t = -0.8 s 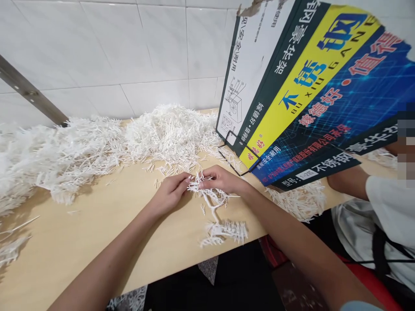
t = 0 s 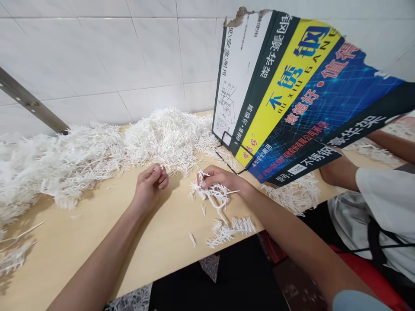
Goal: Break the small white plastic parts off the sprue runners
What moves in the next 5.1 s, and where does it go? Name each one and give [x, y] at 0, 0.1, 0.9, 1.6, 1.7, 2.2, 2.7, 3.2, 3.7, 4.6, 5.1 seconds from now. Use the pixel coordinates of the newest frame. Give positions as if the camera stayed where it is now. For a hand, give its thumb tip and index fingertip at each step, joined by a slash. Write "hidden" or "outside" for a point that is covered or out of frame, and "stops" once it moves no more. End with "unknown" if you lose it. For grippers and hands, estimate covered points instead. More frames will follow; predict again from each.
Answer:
white branching plastic sprue runner: [219, 210] [217, 210] [218, 206] [225, 192] [226, 193] [247, 192] [216, 199] [205, 193] [203, 205] [209, 217] [213, 216]
left hand: [165, 170]/[164, 180] [169, 169]/[171, 177] [175, 174]/[174, 179] [178, 176]/[179, 158] [196, 209]/[202, 182] [201, 205]/[218, 194] [174, 171]/[176, 165] [189, 180]/[187, 187] [194, 195]/[201, 193] [194, 190]/[187, 202] [196, 190]/[188, 201]
right hand: [203, 189]/[204, 190] [201, 188]/[202, 189] [211, 180]/[212, 182] [222, 164]/[221, 168] [223, 164]/[223, 169] [246, 158]/[244, 166] [201, 179]/[197, 179] [206, 163]/[203, 160] unknown

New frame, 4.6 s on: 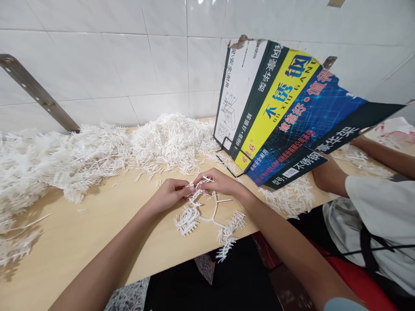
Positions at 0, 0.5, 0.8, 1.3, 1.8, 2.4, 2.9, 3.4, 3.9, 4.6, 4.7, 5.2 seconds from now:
white branching plastic sprue runner: [209, 214] [212, 214] [214, 213] [213, 211] [211, 210] [211, 213] [212, 211] [210, 205] [211, 205] [211, 203] [211, 203] [207, 207]
left hand: [195, 188]/[188, 200] [197, 188]/[189, 199] [194, 192]/[192, 200] [203, 198]/[202, 175] [194, 193]/[201, 184] [186, 194]/[191, 194] [184, 189]/[180, 191] [186, 186]/[195, 168] [194, 186]/[190, 196] [179, 171]/[182, 172] [183, 173]/[185, 177] [185, 174]/[186, 184]
right hand: [196, 188]/[194, 188] [195, 188]/[205, 193] [196, 189]/[205, 193] [197, 186]/[204, 190] [195, 186]/[204, 190] [195, 187]/[205, 191] [202, 182]/[212, 184] [199, 181]/[206, 184] [199, 180]/[209, 185] [200, 179]/[213, 181] [199, 179]/[211, 181] [194, 178]/[205, 183]

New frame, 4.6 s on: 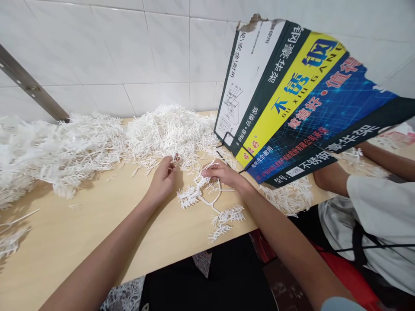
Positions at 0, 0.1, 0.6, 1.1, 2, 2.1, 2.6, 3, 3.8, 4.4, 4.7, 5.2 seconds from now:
white branching plastic sprue runner: [211, 200] [211, 200] [207, 204] [203, 204] [204, 205] [204, 206] [206, 205] [203, 209] [205, 205] [213, 216] [208, 208] [207, 211]
left hand: [178, 166]/[181, 168] [182, 168]/[184, 173] [185, 170]/[186, 180] [188, 172]/[188, 170] [196, 179]/[196, 177] [196, 178]/[195, 181] [196, 178]/[192, 190] [194, 179]/[190, 190] [188, 173]/[189, 180] [191, 185]/[186, 194] [184, 168]/[188, 174] [190, 177]/[183, 189]
right hand: [201, 175]/[213, 177] [200, 176]/[212, 177] [195, 174]/[205, 179] [193, 173]/[190, 164] [196, 169]/[197, 176] [196, 169]/[197, 176] [193, 170]/[197, 176] [192, 169]/[196, 177] [188, 174]/[189, 172] [199, 189]/[204, 194] [191, 172]/[195, 178] [195, 171]/[197, 179]

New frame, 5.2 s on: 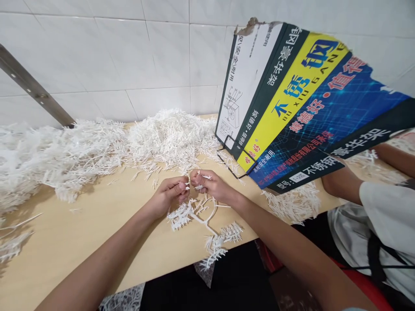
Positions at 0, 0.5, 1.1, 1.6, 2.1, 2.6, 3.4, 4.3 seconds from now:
white branching plastic sprue runner: [205, 219] [205, 214] [201, 221] [204, 213] [205, 212] [206, 210] [207, 205] [207, 241]
left hand: [188, 182]/[181, 194] [188, 174]/[192, 181] [198, 186]/[190, 196] [189, 178]/[183, 190] [163, 167]/[164, 168] [164, 166]/[165, 169] [195, 208]/[201, 209] [197, 243]/[194, 249]
right hand: [193, 176]/[196, 184] [193, 167]/[194, 170] [189, 174]/[192, 181] [196, 165]/[196, 171] [199, 164]/[198, 168] [207, 159]/[198, 163] [226, 148]/[212, 153] [195, 194]/[190, 194]

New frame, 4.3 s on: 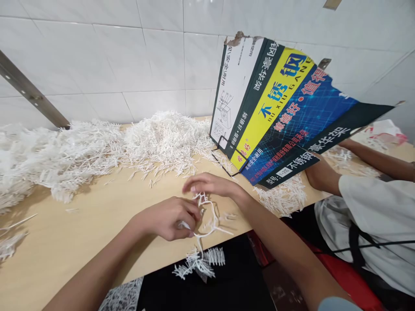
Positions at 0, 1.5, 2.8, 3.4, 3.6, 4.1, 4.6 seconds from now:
white branching plastic sprue runner: [202, 233] [199, 199] [195, 201] [204, 211] [205, 217] [190, 209] [188, 208]
left hand: [193, 236]/[190, 241] [184, 181]/[182, 181] [185, 178]/[176, 188] [188, 192]/[180, 199] [187, 200]/[176, 206] [176, 173]/[179, 175] [187, 180]/[181, 190]
right hand: [191, 191]/[186, 192] [190, 184]/[188, 185] [184, 177]/[188, 179] [186, 187]/[192, 192] [192, 193]/[198, 197] [184, 179]/[186, 180] [186, 179]/[189, 183]

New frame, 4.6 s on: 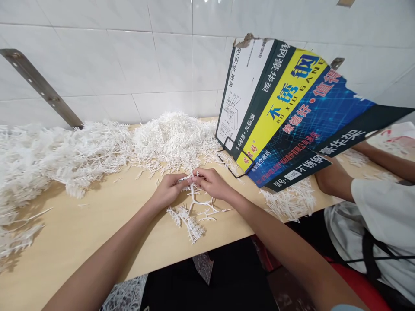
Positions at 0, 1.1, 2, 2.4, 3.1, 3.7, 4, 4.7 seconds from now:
white branching plastic sprue runner: [194, 207] [190, 214] [193, 206] [193, 210] [193, 195] [195, 197] [196, 194] [195, 198]
left hand: [193, 180]/[188, 189] [182, 168]/[184, 174] [190, 185]/[190, 191] [188, 189]/[179, 196] [185, 176]/[191, 178] [195, 182]/[190, 181] [193, 174]/[186, 176] [183, 181]/[187, 177]
right hand: [192, 179]/[196, 183] [189, 187]/[191, 189] [194, 180]/[195, 182] [198, 177]/[201, 176] [196, 170]/[199, 169] [196, 170]/[199, 168] [192, 174]/[193, 169] [194, 175]/[196, 184]

